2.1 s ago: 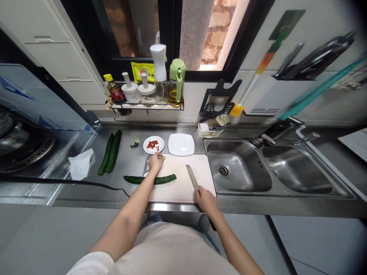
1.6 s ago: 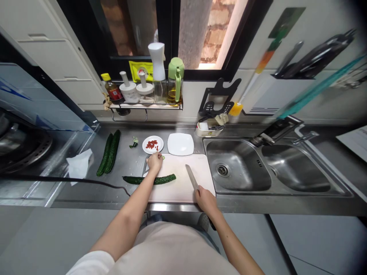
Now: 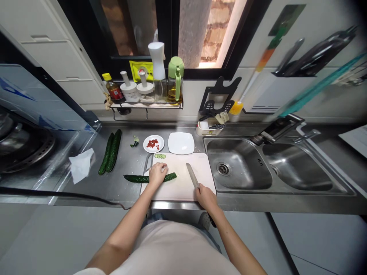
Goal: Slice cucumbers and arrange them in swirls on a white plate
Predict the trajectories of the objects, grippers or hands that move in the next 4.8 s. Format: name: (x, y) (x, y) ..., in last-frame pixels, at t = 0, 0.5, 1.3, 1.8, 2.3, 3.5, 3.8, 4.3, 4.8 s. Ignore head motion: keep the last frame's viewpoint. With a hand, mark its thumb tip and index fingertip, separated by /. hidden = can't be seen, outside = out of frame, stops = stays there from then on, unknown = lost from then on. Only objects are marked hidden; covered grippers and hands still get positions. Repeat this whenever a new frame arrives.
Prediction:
kitchen knife with black handle: (197, 186) (195, 184) (185, 184) (185, 185) (186, 188) (183, 186) (184, 187) (184, 188) (182, 186)
left hand: (166, 167)/(167, 166) (171, 174)/(172, 174) stops
right hand: (198, 188)/(198, 189) (197, 187)/(197, 189) (186, 185)/(186, 187) (186, 188)/(186, 189) (188, 191)/(187, 192) (185, 188)/(184, 188) (185, 190)/(185, 191) (185, 190)/(184, 190) (183, 187)/(182, 187)

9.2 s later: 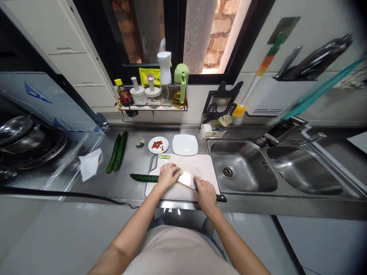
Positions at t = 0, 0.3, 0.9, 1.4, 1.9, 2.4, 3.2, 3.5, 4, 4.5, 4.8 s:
kitchen knife with black handle: (196, 184) (198, 186) (200, 185) (201, 185) (200, 185) (199, 184) (194, 182) (191, 182) (188, 183) (189, 187) (190, 188)
thin cucumber slice: (181, 173) (183, 174) (169, 159) stops
left hand: (180, 172)/(180, 169) (181, 172)/(182, 172) (170, 159)/(168, 159) (169, 157)/(168, 157) (170, 158)/(169, 158) (169, 163)/(169, 161) (176, 177)/(177, 175) stops
right hand: (195, 189)/(195, 179) (197, 190)/(197, 181) (202, 191)/(202, 182) (203, 191)/(202, 182) (203, 190)/(202, 182) (201, 186)/(200, 184) (194, 183)/(194, 187) (192, 184)/(192, 186) (189, 185)/(189, 186) (191, 190)/(190, 191) (192, 192)/(190, 192)

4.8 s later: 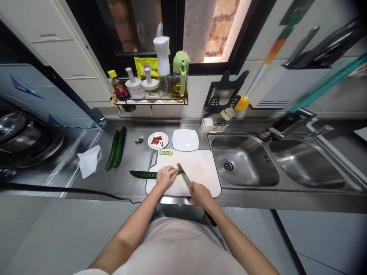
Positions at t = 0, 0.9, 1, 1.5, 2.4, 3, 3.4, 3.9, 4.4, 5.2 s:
right hand: (193, 188)/(191, 188) (189, 184)/(188, 184) (190, 187)/(189, 187) (188, 184)/(187, 183) (189, 185)/(187, 184) (188, 184)/(186, 183) (189, 186)/(187, 185) (187, 182)/(185, 181) (187, 184)/(186, 184) (188, 187)/(187, 186)

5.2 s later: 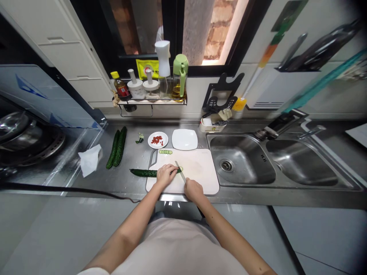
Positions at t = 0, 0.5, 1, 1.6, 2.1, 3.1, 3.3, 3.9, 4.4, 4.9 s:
kitchen knife with black handle: (186, 181) (188, 185) (194, 194) (202, 192) (203, 191) (203, 189) (203, 189) (199, 186) (196, 184) (192, 181)
thin cucumber slice: (181, 168) (181, 168) (181, 168) (181, 168) (182, 167) (172, 152) stops
left hand: (177, 170)/(178, 169) (177, 170)/(178, 169) (177, 170)/(178, 169) (181, 168)/(181, 167) (182, 168)/(182, 169) (170, 151)/(171, 151) (171, 151)/(172, 151) (165, 158)/(167, 156) (172, 170)/(173, 170) (176, 171)/(177, 170)
right hand: (188, 184)/(186, 184) (190, 188)/(188, 188) (196, 197)/(195, 198) (203, 194)/(202, 196) (203, 192)/(202, 194) (203, 189)/(203, 193) (203, 189)/(203, 192) (200, 186)/(200, 189) (197, 185)/(196, 188) (191, 181)/(192, 184)

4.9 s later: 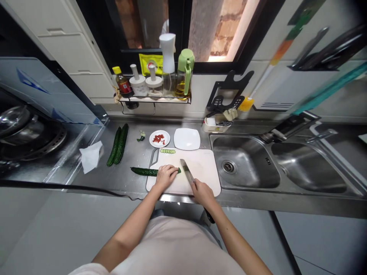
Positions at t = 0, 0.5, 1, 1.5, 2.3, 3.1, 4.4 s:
right hand: (192, 182)/(193, 185) (189, 182)/(190, 184) (190, 183)/(190, 185) (193, 190)/(193, 191) (191, 186)/(190, 187) stops

